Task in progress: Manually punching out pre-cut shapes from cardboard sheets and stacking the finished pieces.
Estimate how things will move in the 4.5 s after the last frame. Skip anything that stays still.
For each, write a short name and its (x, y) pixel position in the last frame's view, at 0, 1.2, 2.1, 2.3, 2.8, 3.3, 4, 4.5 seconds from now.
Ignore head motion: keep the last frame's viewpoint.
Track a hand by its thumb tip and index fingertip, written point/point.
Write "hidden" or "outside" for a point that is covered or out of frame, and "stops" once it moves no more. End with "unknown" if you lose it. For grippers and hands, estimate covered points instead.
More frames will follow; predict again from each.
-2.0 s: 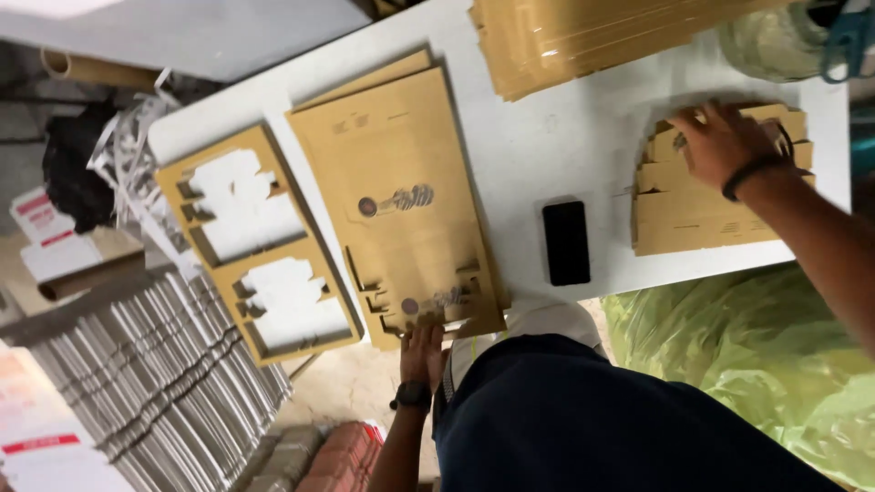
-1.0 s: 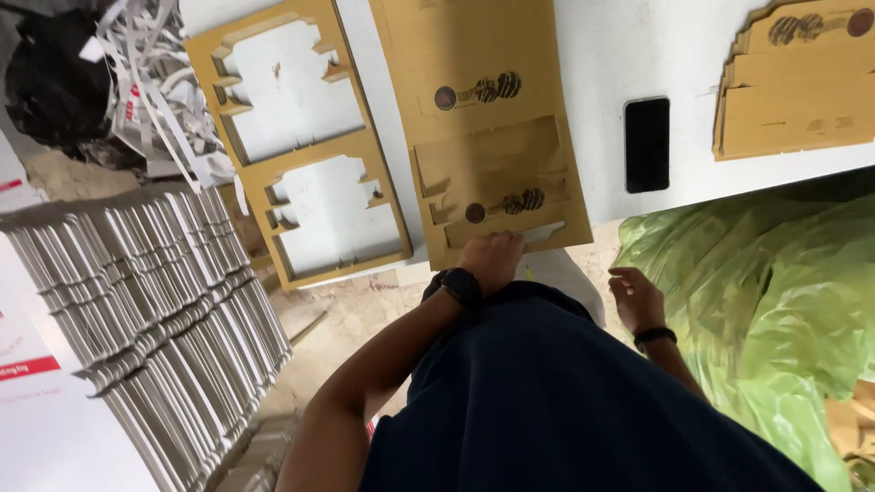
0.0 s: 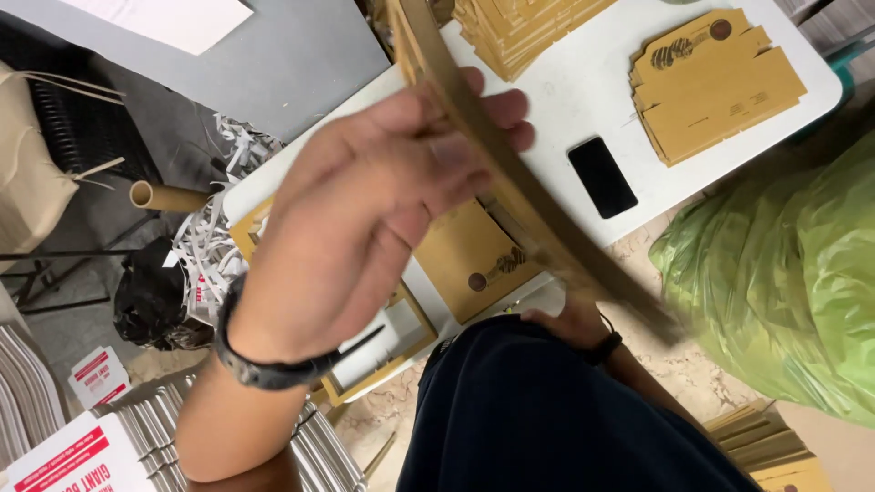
stack of brown die-cut cardboard sheets: (513, 184) (426, 184) (429, 191) (430, 188) (434, 187) (436, 191) (427, 192) (439, 191)
left hand: (457, 161)/(506, 113) (341, 102)/(348, 109) (419, 266)/(391, 258) (417, 263)/(388, 254) (413, 264)/(392, 255) (406, 229)/(401, 213) (398, 231)/(364, 208) (438, 282)/(427, 278)
right hand: (524, 308)/(549, 296) (510, 219)/(517, 217) (490, 219)/(519, 211) (487, 217)/(512, 213) (494, 217)/(533, 207) (483, 213)/(522, 211) stops

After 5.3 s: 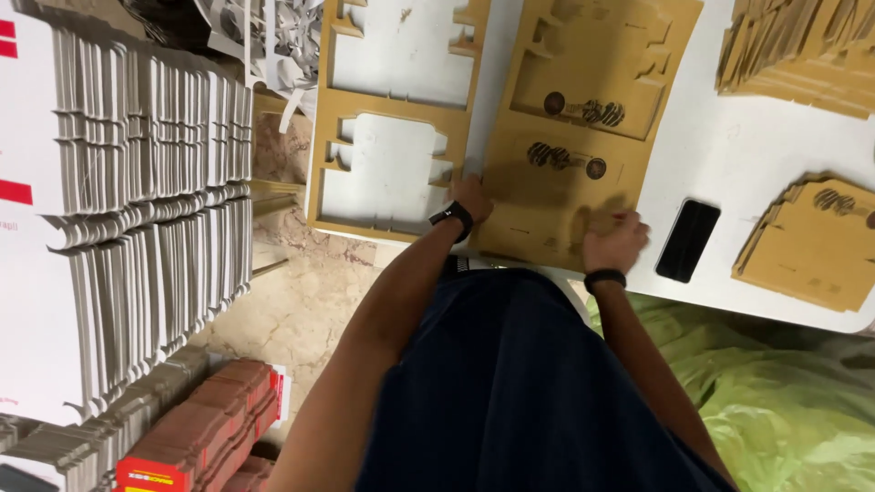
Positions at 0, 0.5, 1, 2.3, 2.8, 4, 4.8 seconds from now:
stack of brown die-cut cardboard sheets: (577, 131) (581, 124) (575, 133) (576, 134) (575, 128) (568, 121) (567, 149)
left hand: (489, 199)/(476, 193) (494, 199)/(480, 192) (494, 212)/(470, 193) (491, 231)/(475, 237) (477, 233)/(488, 227) (473, 237)/(475, 233) (505, 260)/(492, 264)
right hand: (591, 228)/(609, 218) (493, 214)/(511, 231) (487, 199)/(509, 225) (511, 225)/(516, 235) (500, 220)/(518, 239) (520, 237)/(549, 256) (558, 225)/(570, 243)

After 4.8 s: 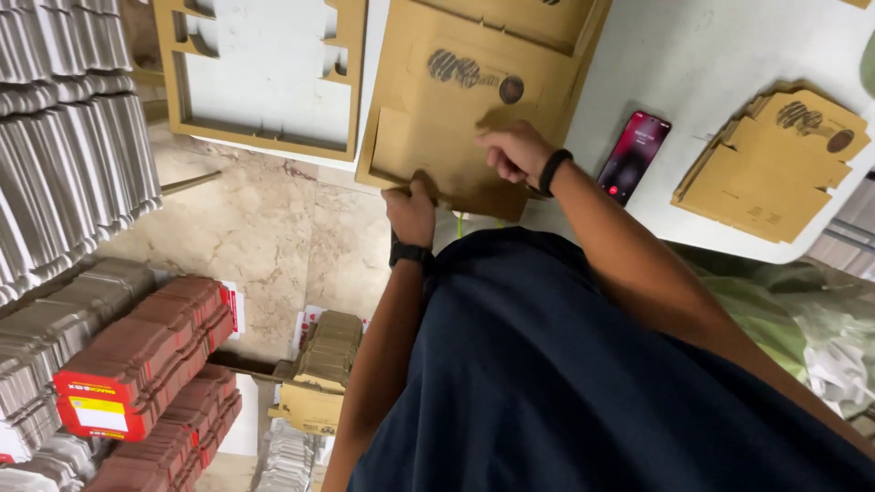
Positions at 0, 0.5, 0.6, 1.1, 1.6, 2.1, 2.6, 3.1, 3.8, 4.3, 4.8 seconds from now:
stack of brown die-cut cardboard sheets: (492, 38) (492, 42) (491, 43) (490, 36) (493, 40) (489, 51) (481, 42) (474, 46) (488, 41) (490, 44) (480, 48)
left hand: (417, 181)/(405, 185) (470, 195)/(458, 198) (468, 196)/(457, 199) (468, 203)/(457, 207) (454, 192)/(445, 202) (436, 183)/(427, 201) (432, 186)/(423, 206) (442, 186)/(438, 195) (373, 166)/(344, 170) (389, 183)/(357, 171) (504, 195)/(539, 136)
right hand: (476, 140)/(489, 163) (450, 189)/(476, 202) (444, 197)/(473, 205) (440, 193)/(472, 201) (435, 199)/(468, 201) (444, 188)/(470, 186) (440, 183)/(469, 189) (450, 176)/(466, 184) (436, 192)/(461, 200) (529, 193)/(533, 213) (520, 199)/(501, 224)

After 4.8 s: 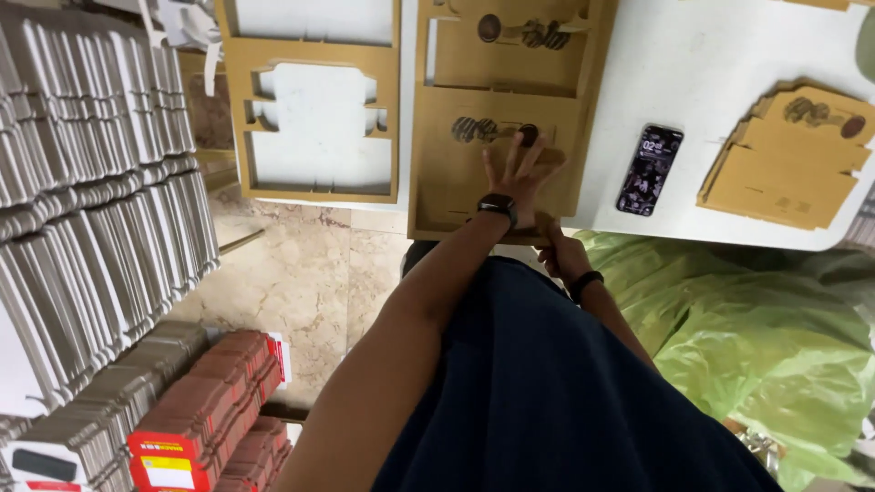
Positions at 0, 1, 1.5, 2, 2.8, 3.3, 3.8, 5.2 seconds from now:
stack of brown die-cut cardboard sheets: (502, 93) (518, 84) (515, 86) (538, 86) (512, 92) stops
left hand: (539, 217)/(565, 160) (530, 186)/(516, 160) (505, 237)/(504, 183) (518, 139)/(520, 121) (450, 107)/(429, 103) (441, 115)/(430, 111) (461, 144)/(450, 140) (433, 165)/(422, 159)
right hand: (555, 218)/(539, 244) (561, 231)/(562, 203) (582, 203)/(576, 184) (562, 205)/(574, 196) (553, 206)/(577, 211) (449, 125)/(469, 152) (458, 152)/(472, 167) (442, 145)/(454, 163)

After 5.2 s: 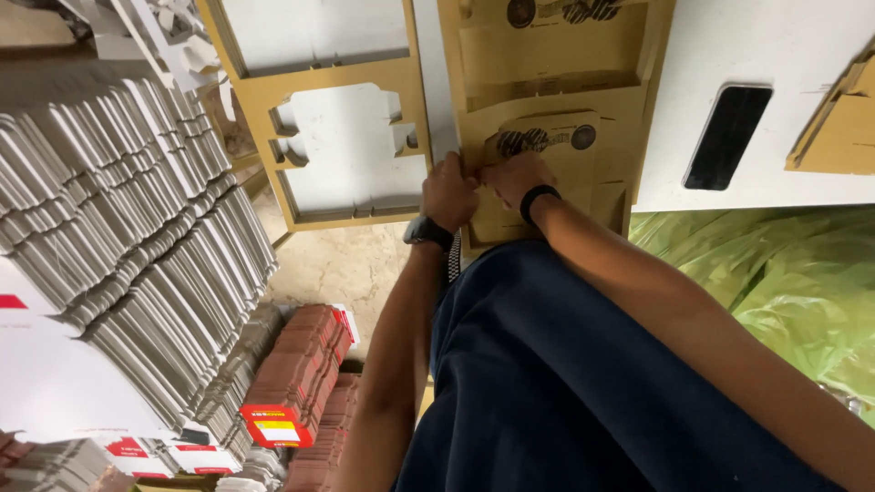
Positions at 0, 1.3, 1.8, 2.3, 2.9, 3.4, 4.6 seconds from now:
stack of brown die-cut cardboard sheets: (551, 96) (552, 103) (557, 96) (570, 74) (539, 98) (532, 105) (544, 99)
left hand: (471, 180)/(458, 175) (474, 184)/(484, 199) (504, 195)/(494, 209) (503, 151)/(483, 138) (444, 178)/(427, 173) (446, 195)/(417, 174) (479, 176)/(448, 159)
right hand: (481, 174)/(496, 194) (488, 191)/(509, 212) (491, 181)/(503, 196) (513, 187)/(529, 193) (494, 163)/(512, 171) (489, 151)/(499, 156) (520, 162)/(530, 189)

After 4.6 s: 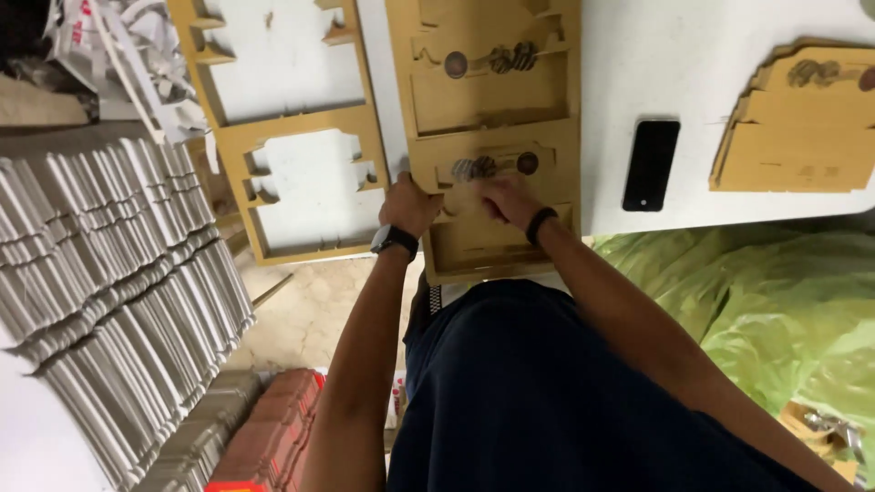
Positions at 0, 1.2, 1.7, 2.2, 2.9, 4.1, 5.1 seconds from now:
stack of brown die-cut cardboard sheets: (492, 131) (494, 129) (500, 130) (496, 133) (499, 131) (498, 127) (484, 112)
left hand: (441, 199)/(414, 186) (463, 189)/(422, 156) (555, 159)/(475, 129) (553, 161)/(473, 126) (551, 161)/(469, 124) (545, 157)/(465, 140) (517, 155)/(476, 148)
right hand: (477, 185)/(488, 209) (562, 162)/(570, 155) (570, 162)/(569, 147) (566, 153)/(566, 160) (576, 154)/(584, 161) (553, 131)/(553, 109) (471, 144)/(474, 126)

